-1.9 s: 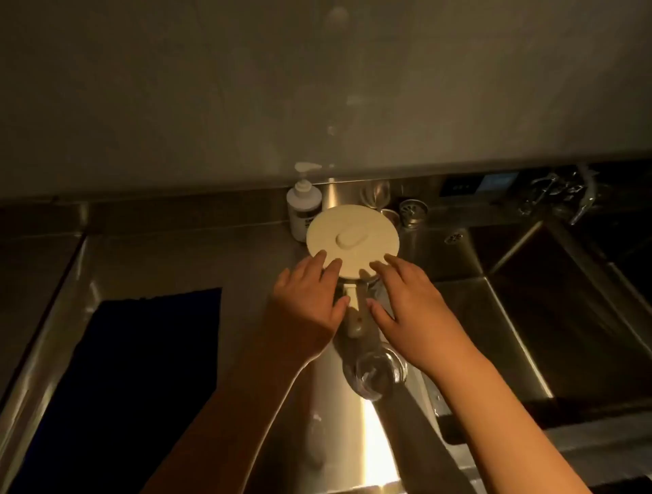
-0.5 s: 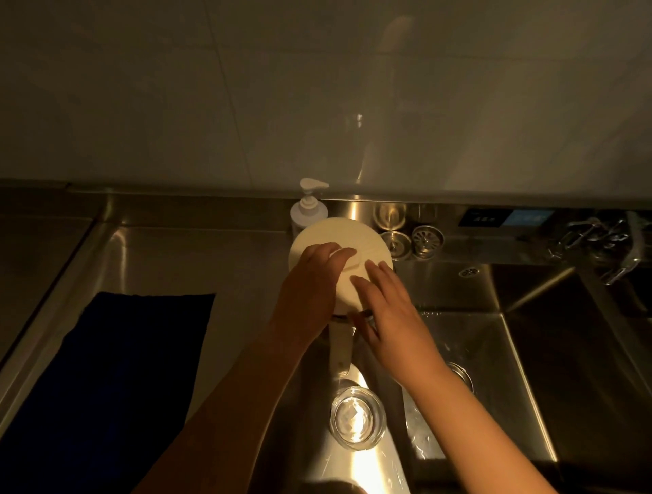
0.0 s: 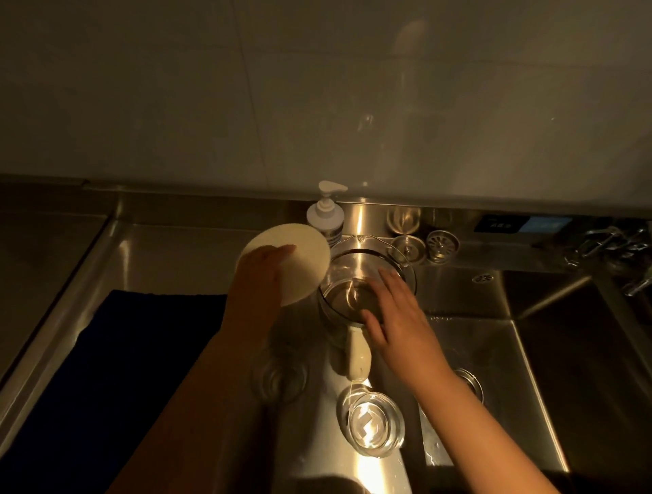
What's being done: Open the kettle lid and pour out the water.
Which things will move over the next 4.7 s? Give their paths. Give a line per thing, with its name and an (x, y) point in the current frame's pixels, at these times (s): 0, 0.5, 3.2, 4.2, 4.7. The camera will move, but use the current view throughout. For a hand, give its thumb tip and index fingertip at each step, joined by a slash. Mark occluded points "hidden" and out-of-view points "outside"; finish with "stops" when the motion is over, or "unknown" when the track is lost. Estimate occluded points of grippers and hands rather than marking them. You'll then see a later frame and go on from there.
round cream kettle lid: (284, 265) (270, 295) (273, 304) stops
glass kettle with cream handle and base: (364, 288) (364, 288) (364, 288) (366, 278) (327, 276)
clear glass cup with sticker: (373, 423) (373, 423) (390, 411) (406, 386) (370, 396)
left hand: (283, 276)/(286, 243) (276, 296)/(282, 277) (364, 371)/(353, 328) (363, 330)/(366, 302) (300, 356)/(297, 327)
right hand: (359, 309)/(365, 273) (359, 306)/(362, 277) (381, 439)/(373, 387) (387, 416)/(387, 347) (344, 428)/(350, 348)

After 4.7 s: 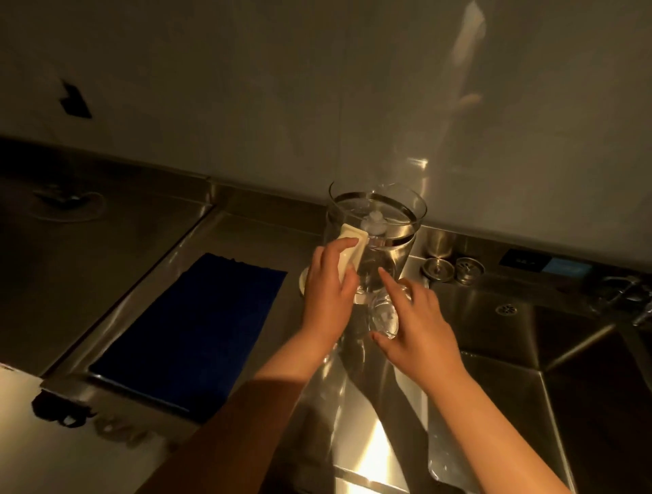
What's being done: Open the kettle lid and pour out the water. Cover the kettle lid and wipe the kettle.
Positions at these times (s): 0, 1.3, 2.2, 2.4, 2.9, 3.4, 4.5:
glass kettle with cream handle and base: (372, 242) (159, 272) (164, 250) (168, 255) (179, 254) (208, 274) (186, 257)
clear glass cup with sticker: (390, 314) (168, 333) (171, 321) (171, 323) (174, 329) stops
left hand: (351, 264)/(354, 240) (141, 301)/(138, 275) (138, 262)/(149, 241) (146, 264)/(163, 243) (169, 271)/(173, 238) (179, 284)/(198, 251) (179, 233)/(191, 217)
right hand: (368, 334)/(383, 267) (156, 356)/(157, 292) (151, 337)/(170, 293) (151, 337)/(173, 295) (155, 340)/(180, 300) (156, 339)/(175, 302) (180, 256)/(175, 225)

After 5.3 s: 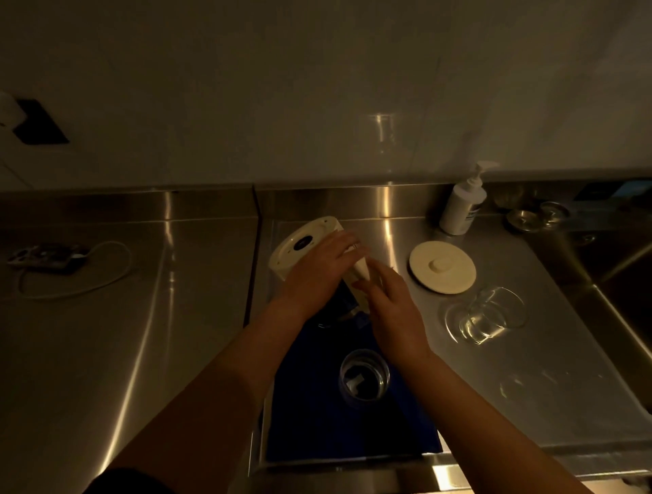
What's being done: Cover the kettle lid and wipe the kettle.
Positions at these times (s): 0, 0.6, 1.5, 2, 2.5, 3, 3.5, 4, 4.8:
glass kettle with cream handle and base: (326, 273) (309, 272) (336, 280) (331, 264) (336, 272) stops
clear glass cup with sticker: (364, 377) (364, 377) (364, 377) (364, 377) (364, 377) (364, 377) (364, 377) (344, 379) (325, 379)
left hand: (346, 268)/(362, 244) (325, 271)/(308, 230) (353, 305)/(346, 253) (347, 285)/(338, 239) (348, 301)/(344, 260) (376, 361)/(372, 312) (367, 397)/(366, 353) (336, 393)/(344, 348) (305, 385)/(317, 337)
right hand: (347, 295)/(343, 274) (353, 295)/(323, 255) (358, 292)/(347, 261) (359, 274)/(346, 246) (366, 296)/(352, 262) (372, 360)/(367, 323) (364, 404)/(373, 359) (323, 404)/(340, 343) (323, 400)/(328, 344)

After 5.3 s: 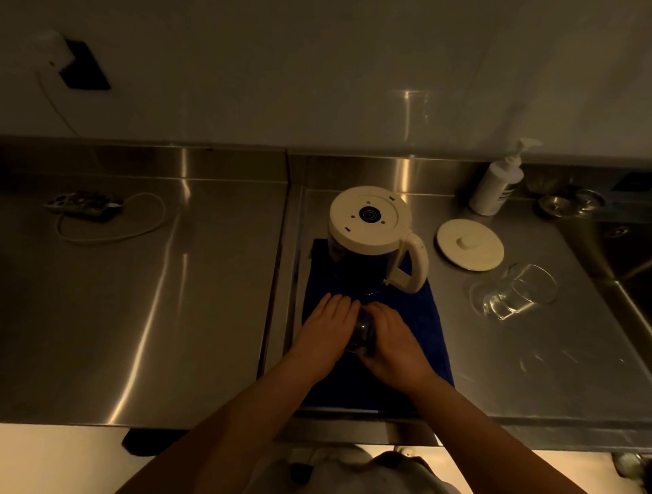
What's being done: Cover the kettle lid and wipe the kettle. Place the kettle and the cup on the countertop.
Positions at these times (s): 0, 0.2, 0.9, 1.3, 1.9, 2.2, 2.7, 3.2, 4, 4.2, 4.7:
round cream kettle lid: (470, 244) (470, 244) (470, 244) (470, 244) (470, 244) (470, 244) (470, 244) (470, 244) (470, 244) (470, 242) (496, 259)
clear glass cup with sticker: (362, 329) (385, 330) (360, 335) (357, 327) (352, 315) stops
clear glass cup: (522, 290) (522, 290) (522, 290) (522, 290) (522, 290) (522, 290) (522, 290) (524, 276) (480, 262) (479, 262) (482, 267)
left hand: (343, 335)/(357, 290) (366, 330)/(374, 286) (353, 333)/(355, 289) (361, 335)/(356, 292) (431, 366)/(431, 329) (476, 349)/(465, 312) (531, 316)/(490, 273) (547, 293)/(538, 246) (496, 275)/(488, 238) (490, 279)/(489, 237) (498, 284)/(491, 247)
right hand: (351, 350)/(358, 306) (375, 353)/(380, 301) (362, 340)/(358, 299) (366, 341)/(361, 302) (447, 361)/(443, 333) (511, 361)/(500, 340) (540, 330)/(524, 311) (529, 314)/(517, 306) (464, 255)/(456, 233) (465, 254)/(457, 236) (500, 267)/(492, 246)

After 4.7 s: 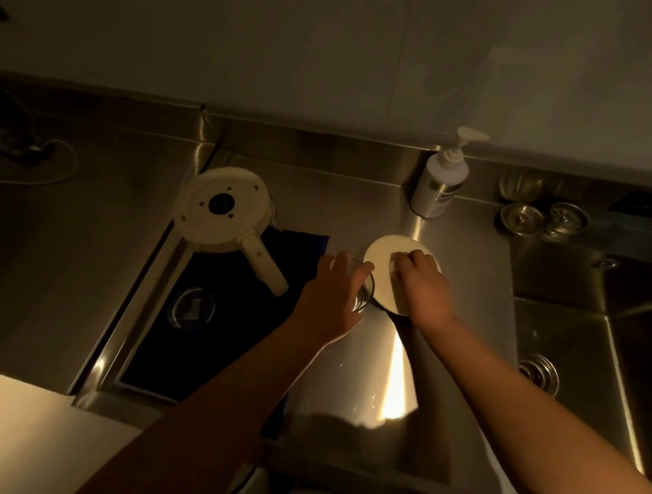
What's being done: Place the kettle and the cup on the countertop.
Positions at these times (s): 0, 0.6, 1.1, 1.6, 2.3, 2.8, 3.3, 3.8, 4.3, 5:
round cream kettle lid: (401, 274) (342, 366) (108, 484) outside outside outside outside outside outside outside
clear glass cup: (351, 285) (271, 387) outside outside outside outside outside outside outside outside
left hand: (365, 308)/(369, 264) (290, 411)/(298, 348) outside/(24, 478) outside outside outside outside outside outside outside
right hand: (398, 285)/(399, 257) (335, 381)/(334, 336) outside/(109, 439) outside outside outside outside outside outside outside

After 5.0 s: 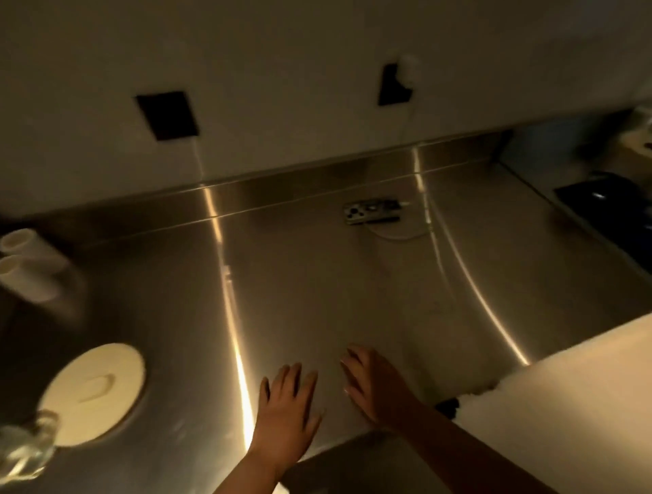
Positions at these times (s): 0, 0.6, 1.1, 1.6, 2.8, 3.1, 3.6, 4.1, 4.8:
left hand: (322, 421)/(312, 387) (492, 343)/(482, 317) (599, 315)/(589, 288) outside outside outside outside/(642, 210) outside outside
right hand: (347, 390)/(344, 358) (497, 335)/(489, 310) (616, 289)/(596, 274) outside outside outside outside outside outside

